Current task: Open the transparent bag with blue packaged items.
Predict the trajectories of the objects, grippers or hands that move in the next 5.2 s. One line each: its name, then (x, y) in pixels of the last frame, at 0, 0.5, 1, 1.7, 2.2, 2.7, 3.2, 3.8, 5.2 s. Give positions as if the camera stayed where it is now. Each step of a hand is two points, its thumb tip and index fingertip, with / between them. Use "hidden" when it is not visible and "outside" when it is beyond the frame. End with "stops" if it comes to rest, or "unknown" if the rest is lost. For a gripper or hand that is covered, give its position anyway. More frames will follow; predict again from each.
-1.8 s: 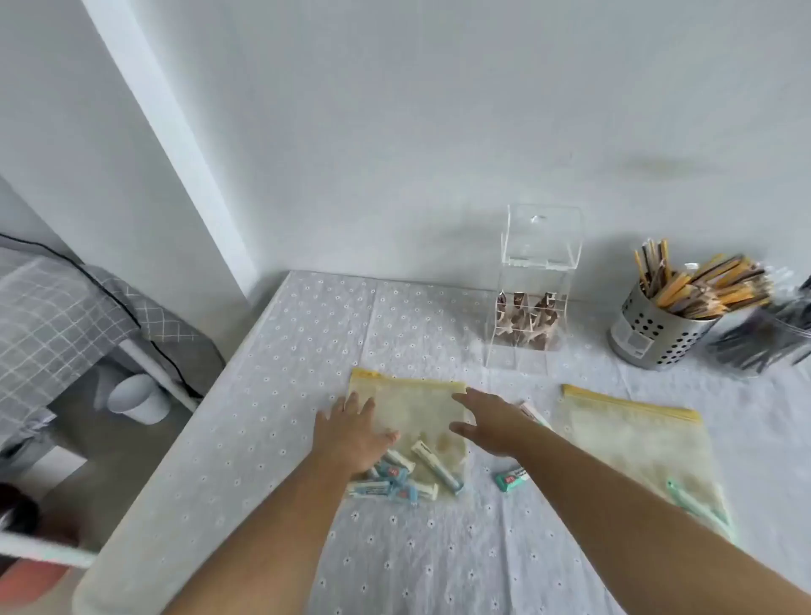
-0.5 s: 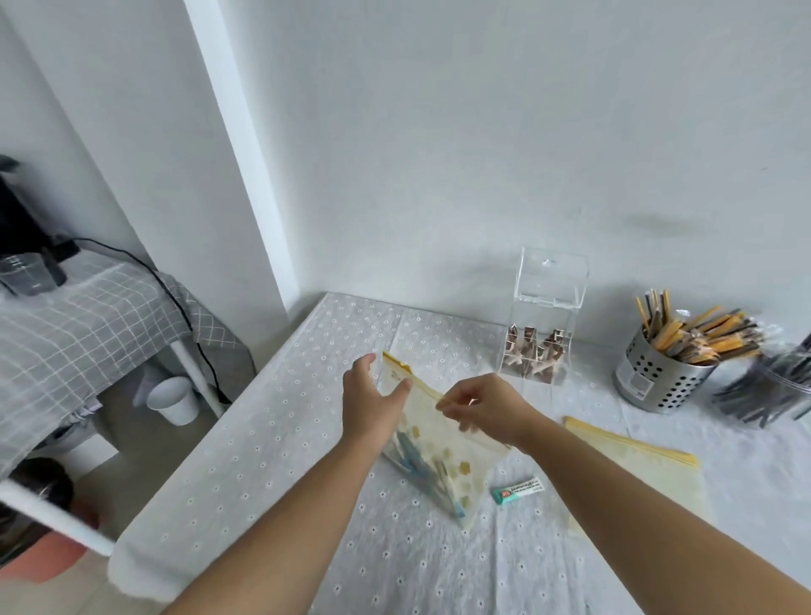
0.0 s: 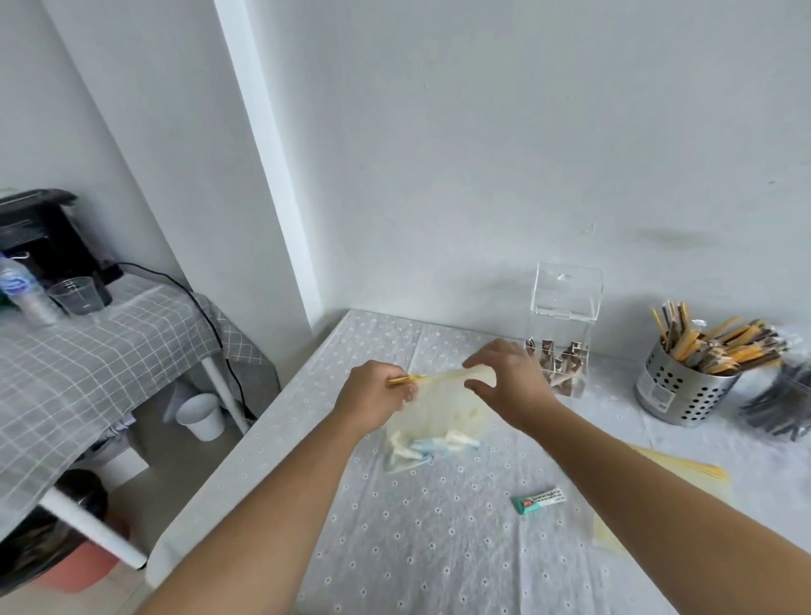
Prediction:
translucent yellow zip bag (blue sachet bag): (437, 415) (441, 421) (440, 424) (446, 417) (455, 417) (452, 398) (455, 433) (457, 398) (459, 398)
left hand: (412, 389)/(413, 398) (436, 405)/(447, 409) (446, 419)/(450, 418) (448, 402)/(457, 407) (445, 401)/(456, 407) (443, 386)/(449, 393) (459, 402)/(457, 405) (430, 370)/(429, 374) (439, 392)/(420, 369)
right hand: (467, 383)/(465, 368) (435, 407)/(443, 407) (442, 422)/(455, 428) (461, 403)/(461, 411) (462, 395)/(462, 401) (463, 390)/(454, 398) (473, 384)/(476, 389) (494, 399)/(499, 408) (504, 378)/(511, 397)

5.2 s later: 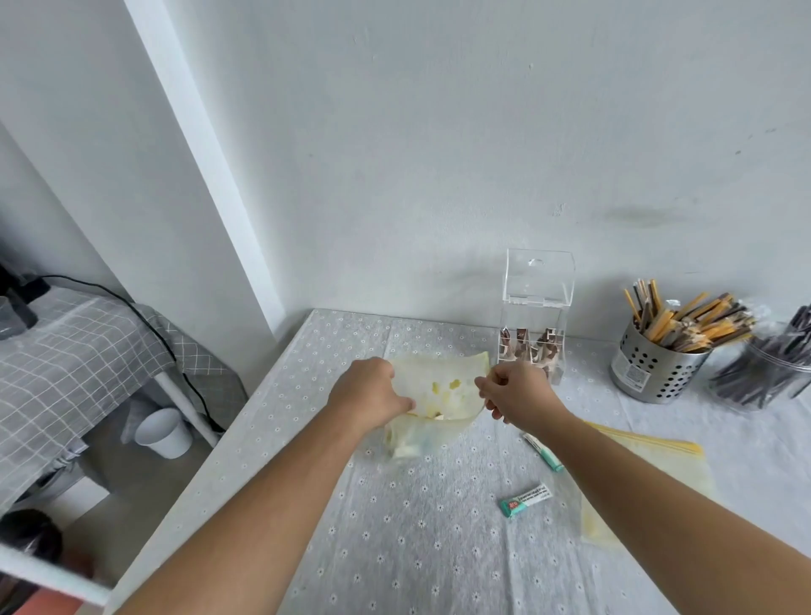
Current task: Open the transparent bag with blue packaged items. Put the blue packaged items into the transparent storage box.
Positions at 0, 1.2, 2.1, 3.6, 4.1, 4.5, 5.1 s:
translucent yellow zip bag (blue sachet bag): (435, 406) (445, 402) (444, 401) (442, 370) (442, 372) (436, 385) (436, 393)
bunch of blue and white sachets: hidden hidden (413, 411) (520, 341) (511, 366) stops
left hand: (413, 403)/(391, 377) (406, 408)/(415, 355) (406, 407)/(412, 356) (406, 371)/(406, 326) (409, 374)/(407, 329) (411, 391)/(410, 340) (403, 402)/(410, 350)
right hand: (481, 380)/(490, 399) (430, 411)/(422, 398) (421, 421)/(406, 407) (523, 322)/(521, 323) (499, 326)/(494, 321) (427, 383)/(419, 370) (418, 416)/(421, 402)

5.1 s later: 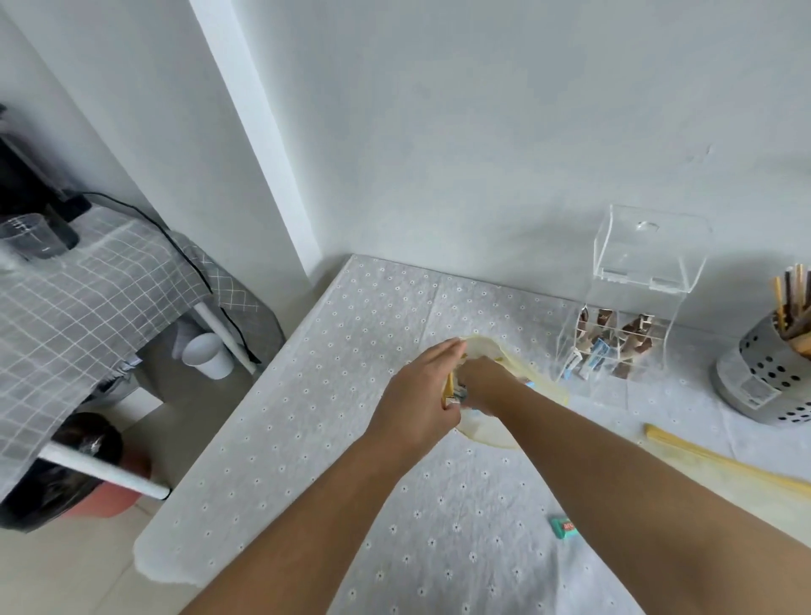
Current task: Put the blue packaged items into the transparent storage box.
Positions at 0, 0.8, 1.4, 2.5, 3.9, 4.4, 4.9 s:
translucent yellow zip bag (blue sachet bag): (494, 396) (499, 394) (517, 374) (521, 371) (512, 403) stops
bunch of blue and white sachets: hidden (476, 386) (593, 307) (598, 355) stops
left hand: (452, 401)/(465, 336) (463, 394)/(467, 328) (477, 372)/(473, 313) (481, 376)/(479, 315) (466, 408)/(489, 343) (465, 405)/(483, 341) (465, 402)/(482, 337)
right hand: (463, 401)/(467, 384) (473, 402)/(483, 392) (579, 295)/(596, 302) (596, 330)/(611, 332) (472, 411)/(474, 401) (472, 394)/(478, 404) (469, 384)/(462, 384)

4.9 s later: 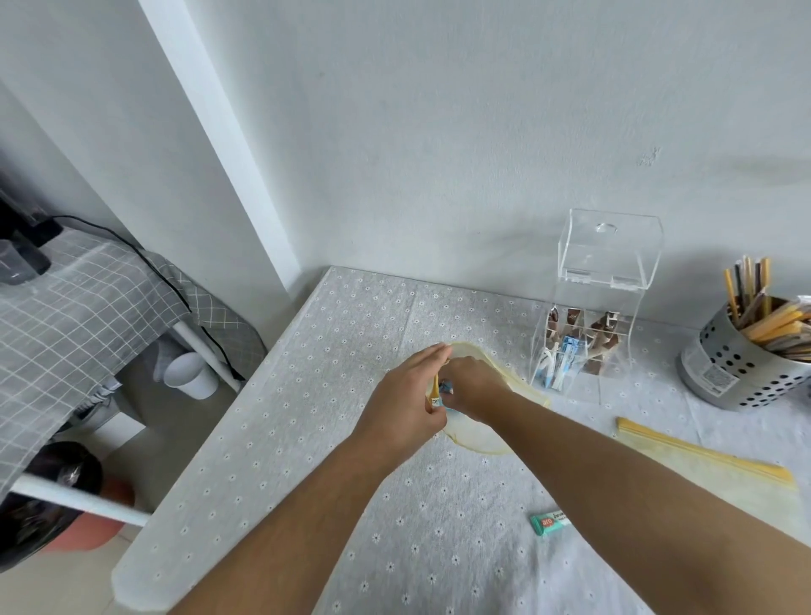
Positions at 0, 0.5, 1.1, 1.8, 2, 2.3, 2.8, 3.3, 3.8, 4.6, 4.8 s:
translucent yellow zip bag (blue sachet bag): (482, 406) (482, 396) (488, 385) (490, 382) (493, 382) (497, 384) (496, 383) (493, 387) (479, 417) stops
bunch of blue and white sachets: (444, 391) (462, 389) (591, 292) (575, 337) (573, 337) (561, 354) (562, 365) stops
bunch of blue and white sachets: hidden hidden (463, 415) (465, 405) (467, 405) (469, 404) (467, 403) (465, 409) (449, 413) stops
left hand: (438, 405)/(452, 341) (446, 395)/(451, 332) (445, 390)/(451, 328) (450, 385)/(457, 324) (454, 386)/(460, 325) (458, 388)/(463, 326) (457, 386)/(462, 326) (452, 394)/(458, 333) (435, 422)/(453, 355) stops
right hand: (446, 388)/(440, 389) (467, 389)/(464, 388) (598, 292)/(601, 298) (585, 321)/(589, 324) (584, 318)/(586, 321) (570, 338)/(570, 339) (574, 344)/(564, 344) (503, 362)/(493, 351) (474, 407)/(466, 393) (455, 418)/(453, 404) (457, 417)/(461, 414)

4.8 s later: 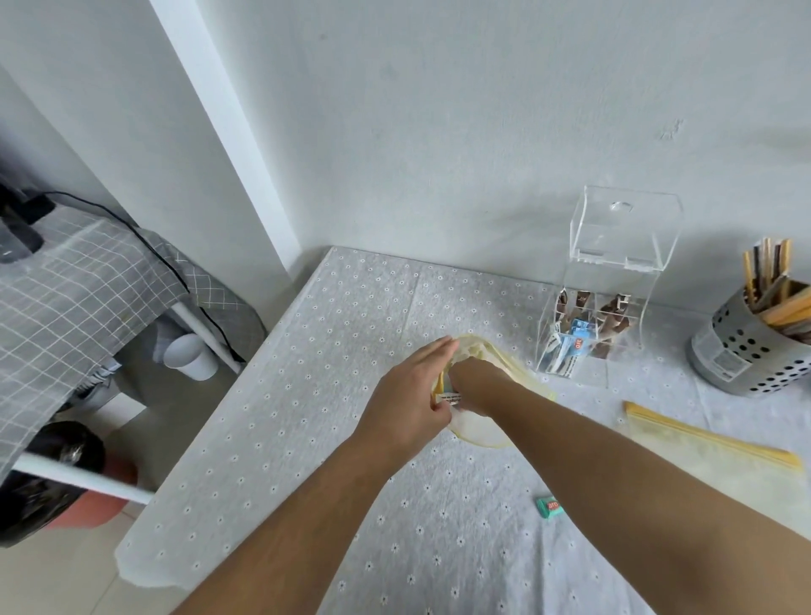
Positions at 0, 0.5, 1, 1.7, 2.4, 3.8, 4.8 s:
translucent yellow zip bag (blue sachet bag): (488, 396) (485, 392) (496, 370) (509, 362) (514, 347) (514, 350) (478, 360)
bunch of blue and white sachets: (447, 397) (449, 383) (486, 364) (599, 325) (580, 332) (571, 354) hidden
left hand: (442, 402)/(459, 336) (439, 396)/(454, 330) (451, 373)/(457, 308) (463, 374)/(470, 307) (469, 360)/(475, 296) (469, 364)/(477, 302) (437, 303)/(430, 271)
right hand: (462, 400)/(466, 397) (443, 387)/(441, 371) (483, 364)/(479, 364) (598, 306)/(598, 306) (582, 316)/(580, 311) (594, 323)/(581, 326) (533, 334)/(528, 333)

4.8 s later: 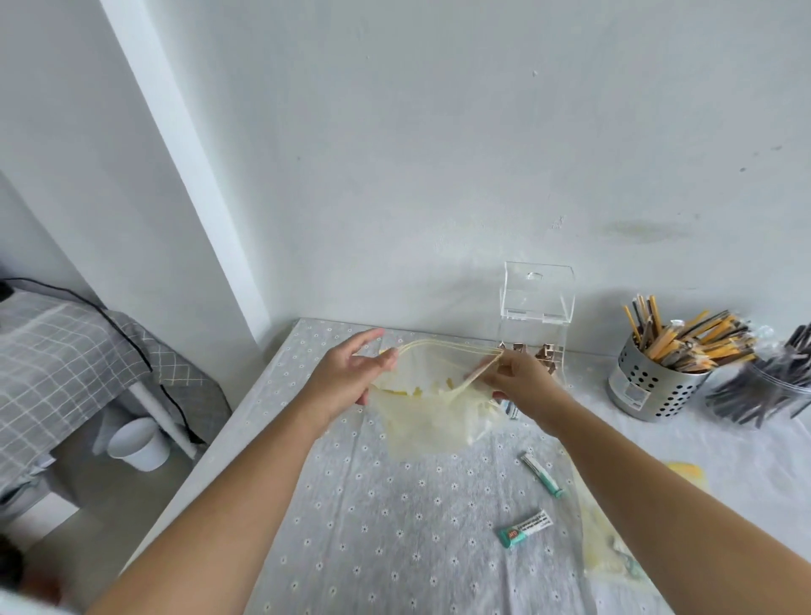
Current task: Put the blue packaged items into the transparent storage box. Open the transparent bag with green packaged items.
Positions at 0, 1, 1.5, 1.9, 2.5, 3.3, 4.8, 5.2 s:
translucent yellow zip bag (blue sachet bag): (433, 399) (378, 444) (381, 448) (383, 448) (370, 446) stops
translucent yellow zip bag of green sachets: (627, 522) (627, 522) (627, 522) (627, 522) (627, 522) (672, 524) (529, 471) (526, 464)
left hand: (397, 353)/(390, 329) (344, 448)/(333, 416) (359, 457)/(353, 419) (363, 453)/(356, 414) (556, 481)/(543, 434) (619, 500)/(600, 416) (509, 409)/(509, 411) (509, 406)/(512, 407)
right hand: (476, 376)/(472, 376) (396, 420)/(400, 405) (381, 459)/(397, 422) (397, 453)/(412, 420) (628, 481)/(629, 446) (659, 478)/(648, 429) (507, 412)/(513, 421) (513, 400)/(515, 418)

